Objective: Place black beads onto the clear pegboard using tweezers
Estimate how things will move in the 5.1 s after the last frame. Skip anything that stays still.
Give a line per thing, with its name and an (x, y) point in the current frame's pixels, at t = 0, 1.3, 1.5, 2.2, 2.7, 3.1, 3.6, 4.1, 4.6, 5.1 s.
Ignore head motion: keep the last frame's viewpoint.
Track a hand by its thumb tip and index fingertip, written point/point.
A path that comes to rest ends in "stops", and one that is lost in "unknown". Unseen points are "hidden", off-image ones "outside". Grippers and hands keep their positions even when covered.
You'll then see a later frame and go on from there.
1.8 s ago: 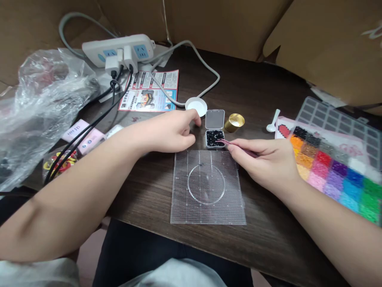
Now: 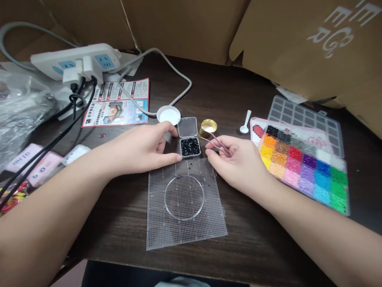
pink tweezers: (218, 144) (208, 165) (211, 160) (205, 166) (213, 166) (208, 166) (209, 167) (200, 174) stops
black bead: hidden hidden hidden (190, 168) (190, 168) (190, 168) (189, 168) (180, 178) stops
left hand: (182, 158)/(174, 142) (172, 154)/(175, 136) (170, 153)/(175, 136) (162, 159)/(168, 143) (163, 158)/(165, 147) (163, 159)/(167, 146) stops
right hand: (206, 153)/(206, 154) (199, 169)/(191, 173) (198, 165)/(196, 173) (193, 173)/(199, 173) (199, 168)/(198, 168) (200, 168)/(198, 173) (200, 168)/(194, 172) (195, 176)/(192, 187) (193, 175)/(192, 188) (195, 174)/(191, 181)

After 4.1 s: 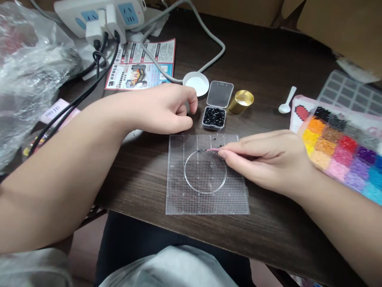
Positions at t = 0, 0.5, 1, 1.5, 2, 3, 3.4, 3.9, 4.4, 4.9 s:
pink tweezers: (226, 150) (225, 150) (225, 150) (238, 141) (238, 141) (237, 139) (234, 141) (233, 141) (232, 141) (227, 153)
black bead: (215, 139) (215, 139) (215, 139) (215, 139) (215, 139) (215, 139) (215, 139) (215, 139) (211, 139) (203, 151)
right hand: (219, 151)/(214, 163) (216, 150)/(213, 164) (217, 150)/(212, 157) (229, 139)/(221, 139) (227, 140)/(220, 143) (228, 139)/(220, 143) (226, 141)/(219, 149) (227, 141)/(217, 147) (225, 142)/(215, 147) (221, 152)/(213, 161)

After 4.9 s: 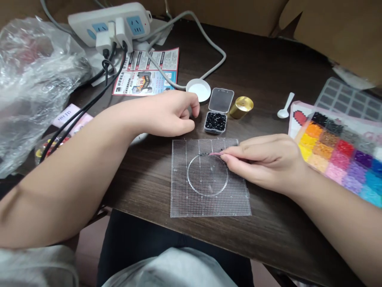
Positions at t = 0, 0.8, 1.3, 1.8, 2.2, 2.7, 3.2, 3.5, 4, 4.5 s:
pink tweezers: (228, 155) (228, 155) (244, 144) (244, 147) (243, 146) (244, 147) (245, 145) (235, 151) stops
black bead: (221, 149) (221, 149) (221, 149) (221, 149) (221, 149) (221, 149) (223, 148) (213, 151) stops
left hand: (184, 132)/(193, 121) (183, 131)/(194, 121) (184, 132)/(193, 120) (190, 147)/(193, 125) (188, 145)/(195, 125) (189, 145)/(195, 126) (191, 145)/(195, 126) (190, 143)/(196, 125) (188, 144)/(196, 126) (188, 140)/(195, 125)
right hand: (223, 154)/(215, 164) (220, 154)/(213, 160) (231, 148)/(225, 149) (234, 149)/(227, 153) (234, 148)/(227, 152) (234, 149)/(228, 154) (233, 147)/(228, 152) (225, 151)/(219, 160) (222, 153)/(216, 162) (223, 151)/(215, 156)

